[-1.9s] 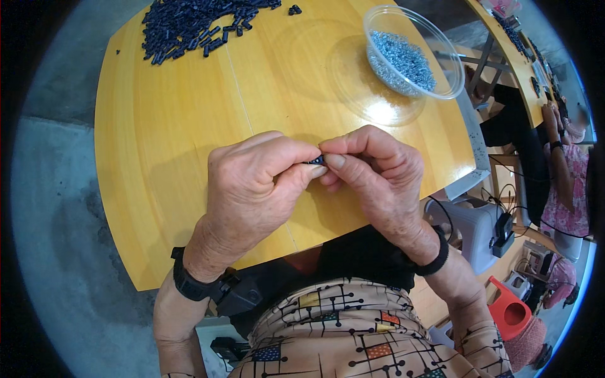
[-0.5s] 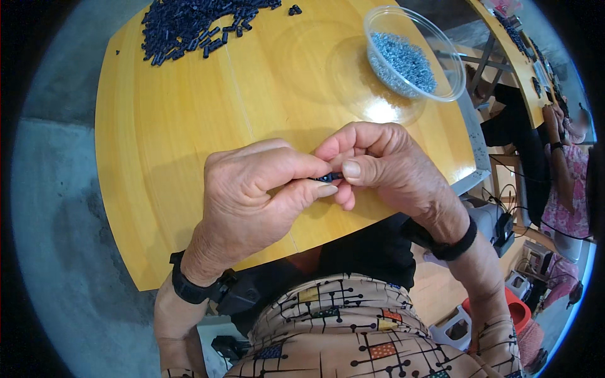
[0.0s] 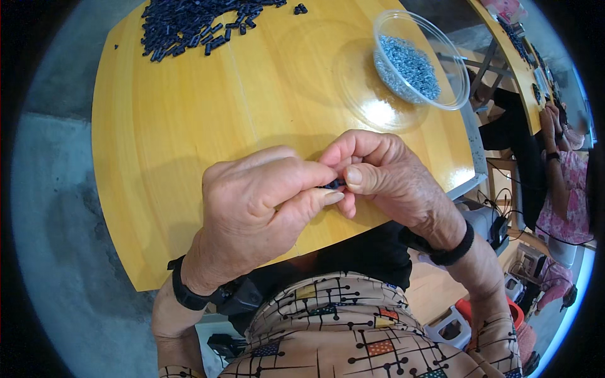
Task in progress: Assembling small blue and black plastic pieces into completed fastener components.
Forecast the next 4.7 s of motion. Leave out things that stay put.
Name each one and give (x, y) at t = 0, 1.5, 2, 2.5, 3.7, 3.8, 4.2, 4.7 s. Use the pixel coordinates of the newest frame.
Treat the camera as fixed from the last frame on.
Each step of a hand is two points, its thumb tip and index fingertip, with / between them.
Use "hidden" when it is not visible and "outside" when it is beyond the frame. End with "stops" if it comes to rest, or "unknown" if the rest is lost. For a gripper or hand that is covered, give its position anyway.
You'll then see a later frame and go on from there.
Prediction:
dark blue plastic fastener piece: (333, 184) (326, 180) (327, 176) (325, 177) (296, 175) (292, 174) hidden hidden
left hand: (336, 194)/(327, 176) (324, 188)/(319, 169) (314, 177)/(318, 163) (316, 183)/(321, 161) (285, 184)/(286, 169) (280, 183)/(282, 171) (279, 179)/(282, 173) (284, 176)/(287, 170)
right hand: (345, 171)/(322, 167) (335, 168)/(307, 185) (339, 160)/(303, 188) (345, 167)/(304, 183) (305, 163)/(303, 172) (299, 163)/(297, 171) (305, 176)/(297, 178) (306, 171)/(299, 169)

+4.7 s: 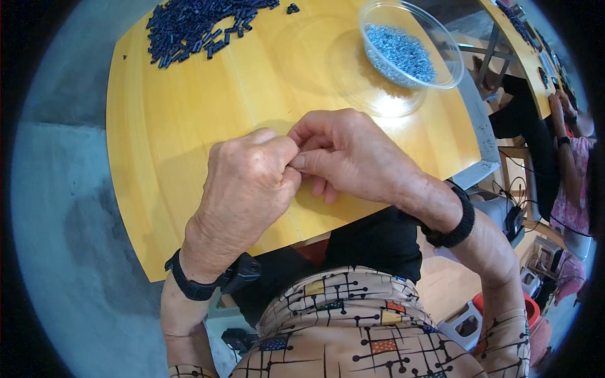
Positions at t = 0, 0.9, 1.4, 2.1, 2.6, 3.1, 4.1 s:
dark blue plastic fastener piece: hidden hidden (288, 162) (284, 166) hidden hidden (303, 170)
left hand: (283, 164)/(285, 159) (284, 164)/(283, 162) (281, 166)/(289, 156) (301, 168)/(291, 164) (312, 171)/(296, 169) (303, 175)/(295, 168) (301, 177)/(303, 164)
right hand: (302, 159)/(298, 158) (306, 159)/(305, 171) (304, 162)/(296, 164) (303, 167)/(301, 163) (305, 178)/(302, 154) (299, 179)/(303, 154) (316, 206)/(294, 136)

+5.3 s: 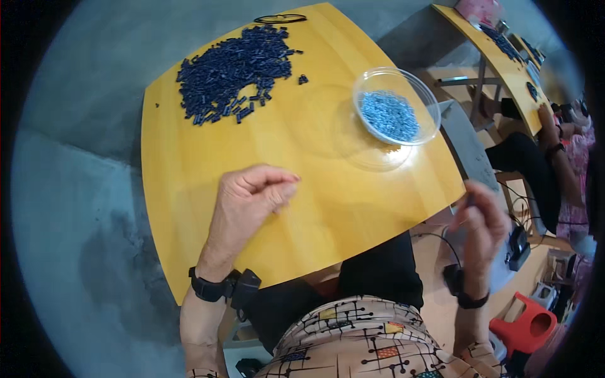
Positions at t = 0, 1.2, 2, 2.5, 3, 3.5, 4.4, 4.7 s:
dark blue plastic fastener piece: hidden hidden hidden hidden hidden hidden (237, 122) (278, 157)
left hand: (293, 192)/(296, 186) (243, 125)/(238, 115) (288, 87)/(287, 80) (287, 90)/(286, 82) (280, 95)/(281, 82) (284, 102)/(281, 97) (234, 128)/(230, 122) (276, 163)/(275, 158)
right hand: (462, 208)/(463, 186) (374, 199)/(368, 188) (372, 203)/(367, 190) (373, 205)/(367, 191) (373, 202)/(367, 191) (373, 203)/(366, 191) (373, 203)/(368, 193) (432, 151)/(429, 141)

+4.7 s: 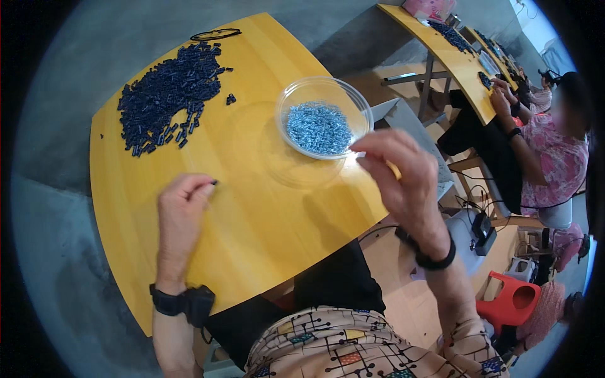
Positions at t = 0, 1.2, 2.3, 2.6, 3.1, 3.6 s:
dark blue plastic fastener piece: (214, 182) (264, 172) (263, 172) (265, 173) (262, 169) (256, 170)
small silvery-blue metal spring: hidden hidden hidden hidden (315, 112) (328, 104)
left hand: (212, 188)/(211, 183) (256, 175)/(257, 173) (257, 176)/(261, 169) (257, 176)/(263, 167) (253, 172)/(262, 164) (249, 173)/(257, 169)
right hand: (368, 162)/(363, 152) (341, 125)/(339, 126) (324, 129)/(317, 119) (314, 135)/(312, 129) (321, 109)/(317, 112) (334, 95)/(321, 101)

